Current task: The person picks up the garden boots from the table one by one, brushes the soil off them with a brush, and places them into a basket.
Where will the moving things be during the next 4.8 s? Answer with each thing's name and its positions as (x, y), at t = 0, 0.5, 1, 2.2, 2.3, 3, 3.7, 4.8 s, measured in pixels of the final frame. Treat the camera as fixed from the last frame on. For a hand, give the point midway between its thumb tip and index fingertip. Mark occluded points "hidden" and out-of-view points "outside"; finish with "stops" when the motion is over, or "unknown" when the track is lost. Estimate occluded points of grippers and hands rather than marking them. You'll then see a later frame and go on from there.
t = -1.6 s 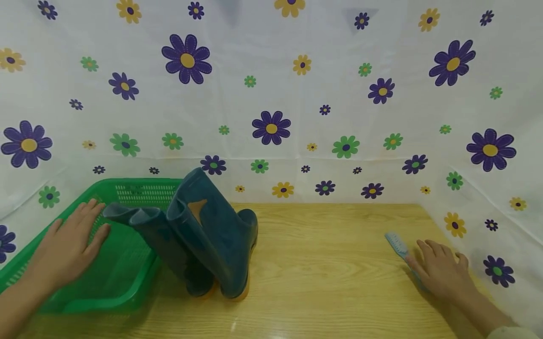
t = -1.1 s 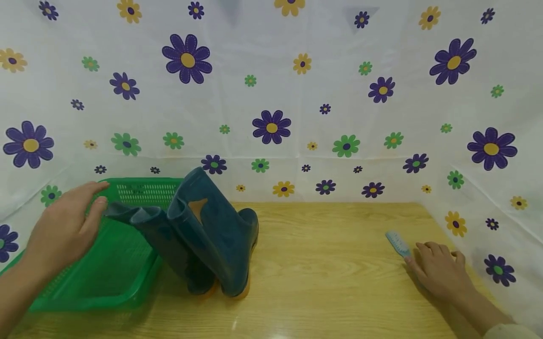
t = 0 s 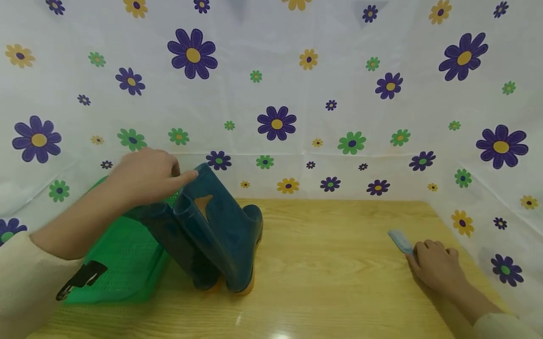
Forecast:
dark teal rubber boot: (223, 230) (223, 229) (228, 230) (285, 262) (287, 268) (276, 263) (274, 262) (279, 266)
light blue brush: (408, 250) (401, 253) (397, 258) (396, 258) (396, 258) (388, 258) (385, 259) (383, 246)
large brown piece of soil: (203, 203) (205, 203) (218, 203) (283, 243) (285, 248) (257, 232) (253, 228) (260, 230)
left hand: (183, 182) (186, 188) (204, 183) (275, 214) (278, 220) (249, 207) (248, 204) (236, 214)
right hand: (394, 251) (389, 253) (384, 257) (385, 261) (385, 260) (380, 257) (373, 257) (369, 244)

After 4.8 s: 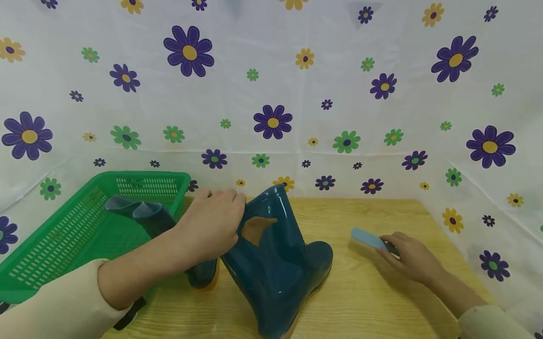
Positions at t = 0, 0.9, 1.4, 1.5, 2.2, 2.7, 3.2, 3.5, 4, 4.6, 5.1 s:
light blue brush: (377, 243) (339, 223) (318, 219) (313, 220) (303, 213) (304, 217) (283, 228) (272, 245) (285, 229) (313, 212) (308, 215)
left hand: (233, 212) (240, 211) (242, 210) (242, 210) (240, 208) (241, 209) (243, 208) (241, 208) (241, 209) (243, 210) (247, 207)
right hand: (363, 242) (330, 222) (310, 217) (306, 217) (295, 211) (298, 213) (278, 223) (270, 236) (283, 223) (309, 209) (302, 211)

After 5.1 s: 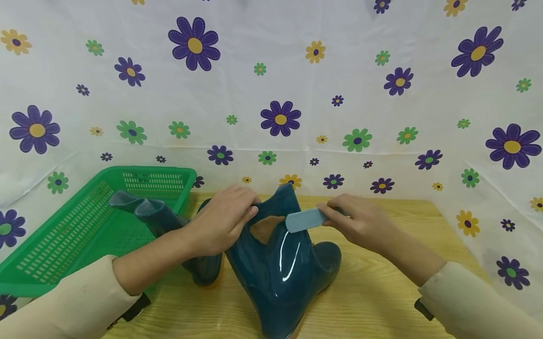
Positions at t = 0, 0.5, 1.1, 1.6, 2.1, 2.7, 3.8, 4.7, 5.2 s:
light blue brush: (316, 218) (298, 224) (308, 214) (293, 222) (306, 210) (305, 208) (308, 210) (282, 223) (294, 218)
right hand: (309, 213) (295, 216) (302, 210) (291, 215) (299, 206) (298, 205) (301, 206) (279, 216) (290, 212)

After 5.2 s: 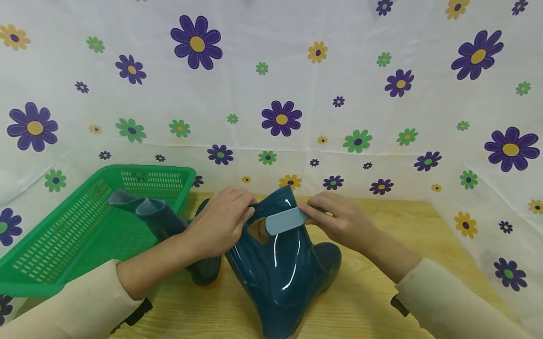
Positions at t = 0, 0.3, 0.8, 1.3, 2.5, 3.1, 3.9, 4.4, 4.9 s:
dark teal rubber boot: (280, 265) (280, 265) (281, 266) (280, 264) (279, 264) (274, 261) (274, 254) (268, 251) (269, 251)
light blue brush: (295, 218) (286, 221) (269, 231) (278, 227) (322, 214) (300, 274) (347, 240) (337, 273) (346, 267)
large brown piece of soil: (259, 231) (253, 231) hidden hidden (289, 218) (306, 252) (332, 303) stops
left hand: (249, 208) (248, 208) (250, 211) (248, 208) (247, 207) (244, 207) (237, 193) (227, 190) (228, 189)
right hand: (291, 212) (283, 215) (268, 223) (278, 221) (317, 211) (301, 257) (339, 235) (332, 260) (340, 256)

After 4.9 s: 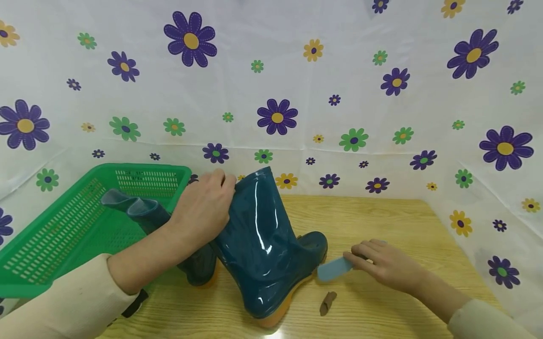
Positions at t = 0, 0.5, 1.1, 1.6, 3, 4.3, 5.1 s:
light blue brush: (342, 266) (337, 267) (336, 271) (335, 274) (346, 259) (344, 259) (367, 238)
left hand: (223, 189) (228, 190) (227, 190) (227, 191) (228, 189) (231, 190) (236, 180)
right hand: (336, 255) (332, 256) (331, 258) (331, 261) (341, 250) (340, 249) (357, 234)

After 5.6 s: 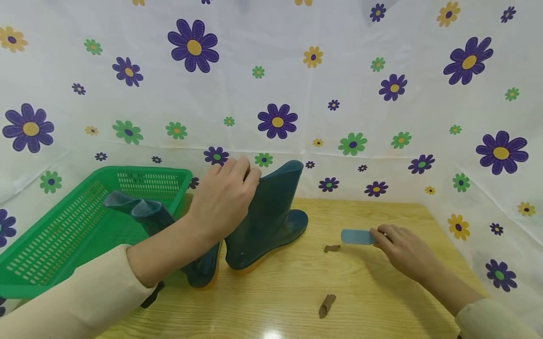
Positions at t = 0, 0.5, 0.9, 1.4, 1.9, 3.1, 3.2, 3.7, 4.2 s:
dark teal rubber boot: (263, 221) (284, 240) (294, 277) (279, 283) (283, 288) (277, 293) stops
light blue brush: (367, 237) (368, 236) (368, 235) (359, 241) (355, 250) (350, 247) (349, 246) (346, 245) (321, 245)
left hand: (246, 180) (272, 233) (283, 301) (280, 330) (270, 298) (264, 254) stops
right hand: (356, 234) (359, 233) (358, 233) (351, 237) (346, 245) (341, 241) (339, 241) (336, 239) (315, 240)

